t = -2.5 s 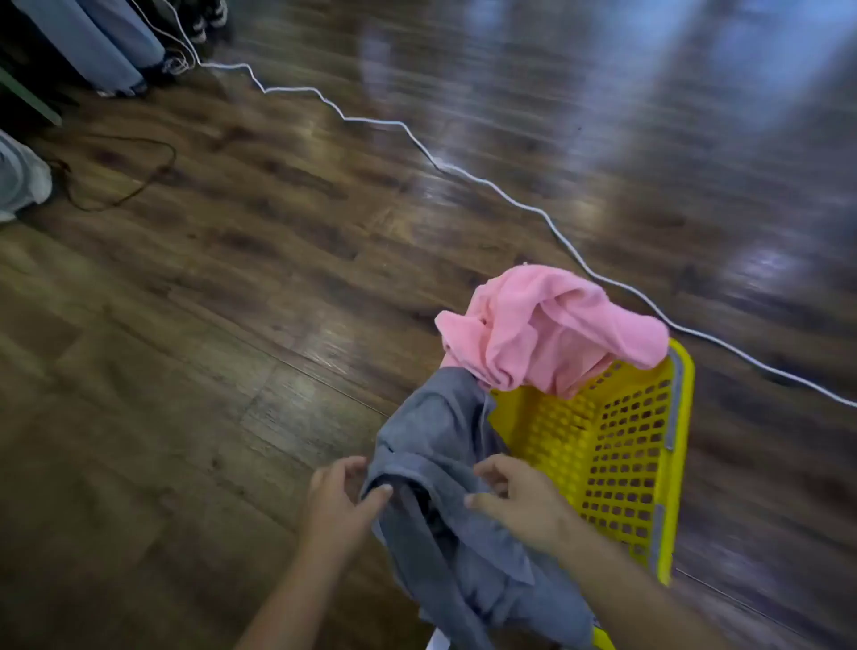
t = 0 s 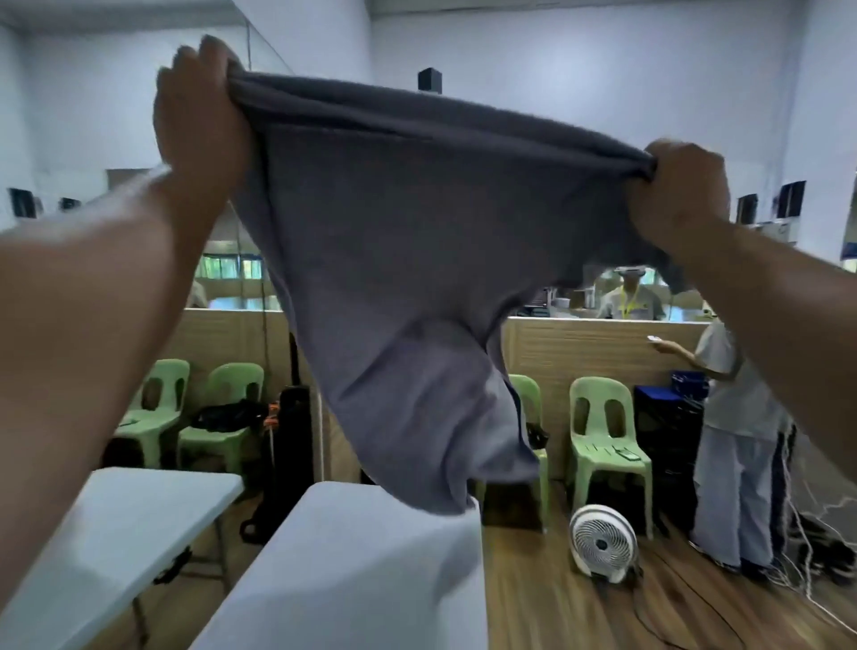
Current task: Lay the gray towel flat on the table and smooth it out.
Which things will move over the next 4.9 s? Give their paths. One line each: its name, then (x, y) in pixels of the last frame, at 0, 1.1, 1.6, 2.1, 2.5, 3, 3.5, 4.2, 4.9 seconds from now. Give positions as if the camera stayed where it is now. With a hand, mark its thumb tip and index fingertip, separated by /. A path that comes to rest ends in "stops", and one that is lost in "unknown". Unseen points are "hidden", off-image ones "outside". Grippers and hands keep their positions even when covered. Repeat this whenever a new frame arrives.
gray towel: (408, 255) outside outside outside outside outside outside outside outside
left hand: (211, 111)/(220, 103) outside unknown
right hand: (634, 191)/(638, 197) outside unknown

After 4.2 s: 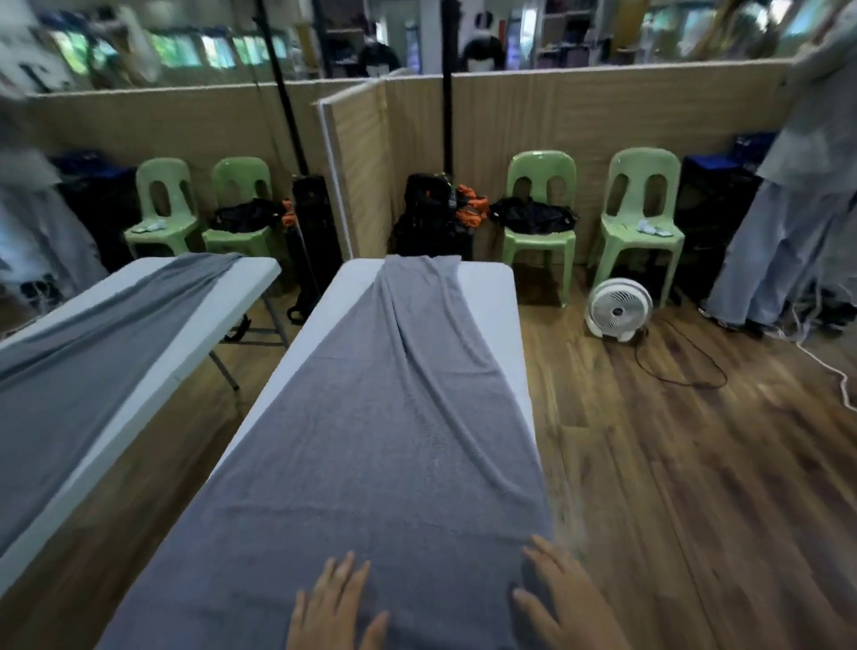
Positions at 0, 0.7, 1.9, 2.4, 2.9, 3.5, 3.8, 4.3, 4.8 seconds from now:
gray towel: (395, 462) (395, 462) (377, 367) (376, 366) (416, 351) (415, 372) (414, 351) (418, 336) (378, 341)
left hand: (389, 600)/(375, 568) (509, 504)/(481, 490) (361, 327)/(349, 320) (329, 312)/(330, 312) (447, 336)/(446, 352) (413, 303)/(409, 305) (445, 299)/(436, 300) (405, 275)/(406, 281) (325, 298)/(322, 306)
right hand: (522, 582)/(526, 559) (541, 421)/(526, 406) (411, 269)/(405, 274) (388, 258)/(386, 260) (487, 289)/(484, 281) (419, 303)/(416, 299) (450, 297)/(439, 292) (432, 265)/(428, 258) (403, 235)/(401, 230)

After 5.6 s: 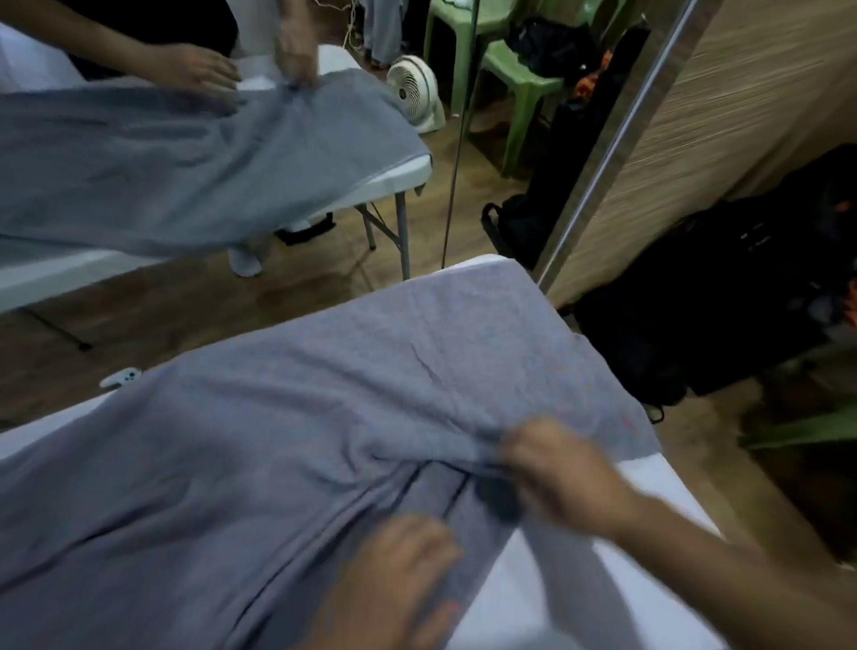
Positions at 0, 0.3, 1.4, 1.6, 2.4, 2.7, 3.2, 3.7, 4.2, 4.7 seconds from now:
gray towel: (295, 462) (289, 524) outside (339, 634) (521, 458) (521, 447) (549, 472) (499, 459) (390, 451) (343, 482)
left hand: (437, 542)/(448, 526) outside/(462, 600) outside outside (568, 374)/(565, 334) (513, 326)/(502, 289) (573, 350)/(564, 316) (602, 381)/(606, 344) (342, 388)/(330, 364) (339, 376)/(321, 341)
right hand: (507, 490)/(492, 472) (514, 550)/(484, 500) outside outside (631, 594)/(637, 538) (625, 625)/(654, 569) (757, 583)/(744, 543) (627, 532)/(652, 482) (502, 341)/(503, 305) (473, 322)/(479, 286)

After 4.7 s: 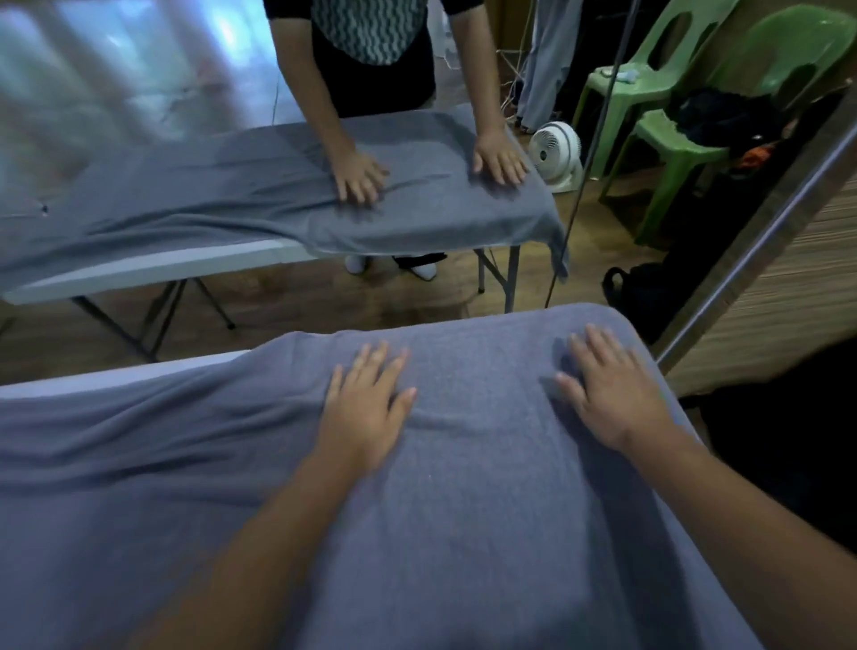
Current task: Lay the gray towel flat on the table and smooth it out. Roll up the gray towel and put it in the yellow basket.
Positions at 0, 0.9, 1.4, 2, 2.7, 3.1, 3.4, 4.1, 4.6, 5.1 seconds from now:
gray towel: (382, 496) (72, 556) (83, 514) outside outside outside outside outside outside outside
left hand: (407, 387)/(400, 350) outside outside/(1, 380) outside outside outside outside outside outside outside
right hand: (562, 370)/(577, 335) (365, 455)/(409, 428) (186, 413)/(245, 372) outside outside outside outside outside outside outside

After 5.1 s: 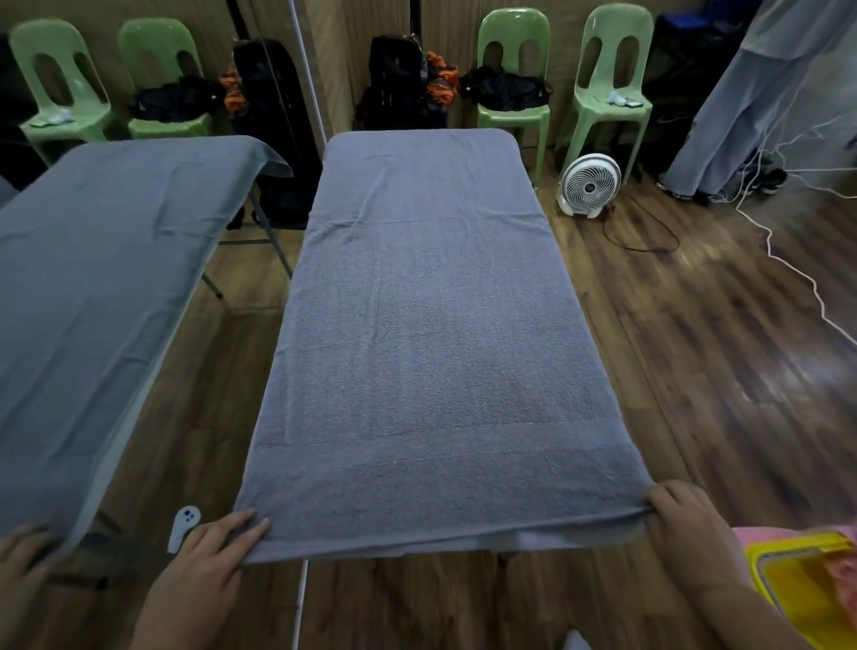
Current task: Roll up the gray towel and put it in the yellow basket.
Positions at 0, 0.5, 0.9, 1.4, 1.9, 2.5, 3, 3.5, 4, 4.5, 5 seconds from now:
gray towel: (435, 335) (435, 325) (434, 325) (442, 315) (436, 298) (433, 296) (435, 282) (433, 287) (431, 273) stops
left hand: (227, 585)/(258, 538) (216, 509)/(239, 500) (405, 526)/(414, 482) (261, 502)/(272, 490) (319, 406)/(326, 388) (279, 450)/(288, 422) (267, 409)/(281, 403) (308, 420)/(317, 398) (298, 364)/(300, 357) (293, 390)/(297, 401) (318, 393)/(325, 371)
right hand: (654, 524)/(649, 518) (649, 462)/(644, 468) (476, 525)/(450, 492) (635, 458)/(623, 460) (558, 389)/(548, 380) (627, 435)/(607, 399) (614, 378)/(622, 386) (566, 401)/(551, 385) (564, 346)/(560, 344) (577, 377)/(578, 384) (550, 373)/(544, 354)

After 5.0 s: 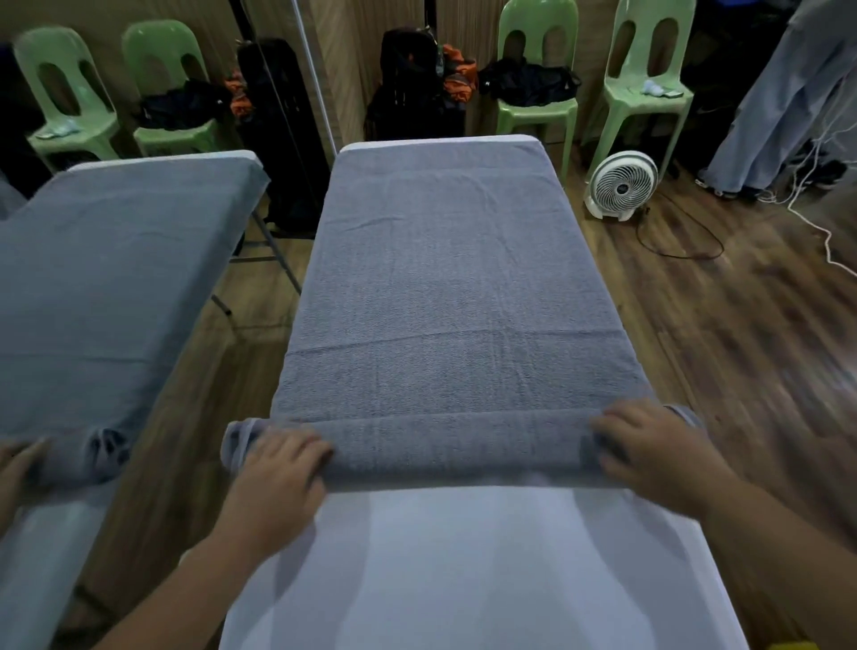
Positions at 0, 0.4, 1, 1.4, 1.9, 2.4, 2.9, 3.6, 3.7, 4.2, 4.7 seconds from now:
gray towel: (450, 335) (455, 336) (458, 364) (457, 374) (456, 360) (460, 364) (462, 395) (462, 391) (461, 409) (461, 392) (461, 416)
left hand: (317, 487)/(327, 453) (277, 485)/(290, 481) (324, 524)/(336, 482) (317, 480)/(323, 477) (325, 488)/(334, 475) (337, 473)/(342, 446) (326, 512)/(334, 496) (338, 476)/(352, 463) (335, 479)/(346, 477) (338, 479)/(348, 442) (339, 443)/(341, 429)
right hand: (607, 462)/(598, 432) (664, 469)/(656, 464) (609, 506)/(591, 465) (607, 465)/(613, 468) (608, 481)/(602, 479) (591, 458)/(587, 439) (607, 502)/(616, 500) (594, 482)/(600, 488) (596, 479)/(613, 491) (583, 464)/(576, 426) (587, 432)/(586, 421)

